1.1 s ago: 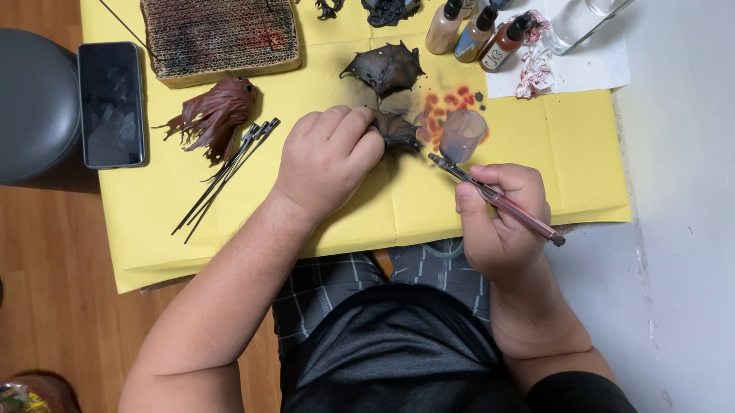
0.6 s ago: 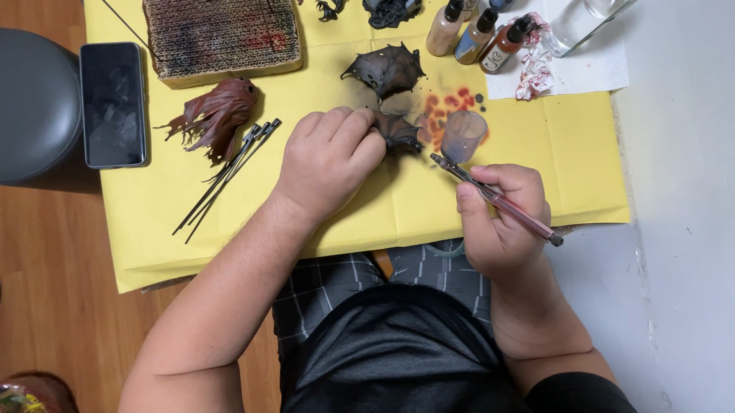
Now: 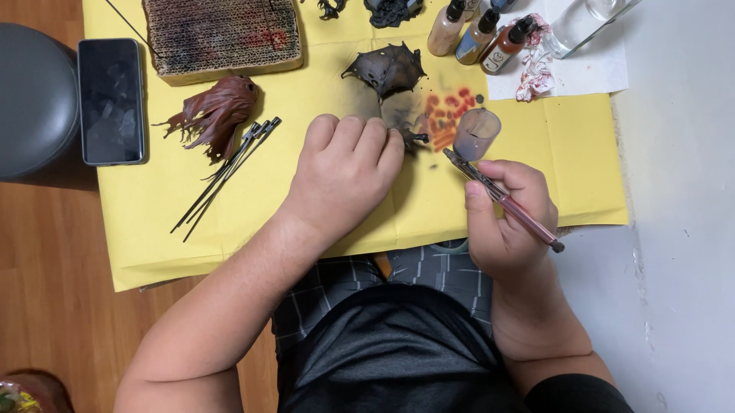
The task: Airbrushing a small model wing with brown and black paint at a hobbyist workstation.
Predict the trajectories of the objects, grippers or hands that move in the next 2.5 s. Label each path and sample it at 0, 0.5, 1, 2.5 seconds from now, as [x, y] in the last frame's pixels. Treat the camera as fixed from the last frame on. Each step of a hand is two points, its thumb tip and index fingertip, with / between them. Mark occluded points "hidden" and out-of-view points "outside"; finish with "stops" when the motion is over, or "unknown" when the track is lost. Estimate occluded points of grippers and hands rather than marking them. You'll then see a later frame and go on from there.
airbrush with red handle and paint cup: [494, 190] [480, 188] [476, 184] [496, 177]
small dark model wing: [409, 139] [408, 140] [408, 140] [394, 146]
left hand: [386, 134]/[385, 142] [379, 135]/[383, 142] [378, 135]/[382, 144] [368, 146]/[366, 158]
right hand: [484, 175]/[488, 165] [466, 175]/[474, 168] [462, 174]/[471, 167] [483, 166]/[491, 155]

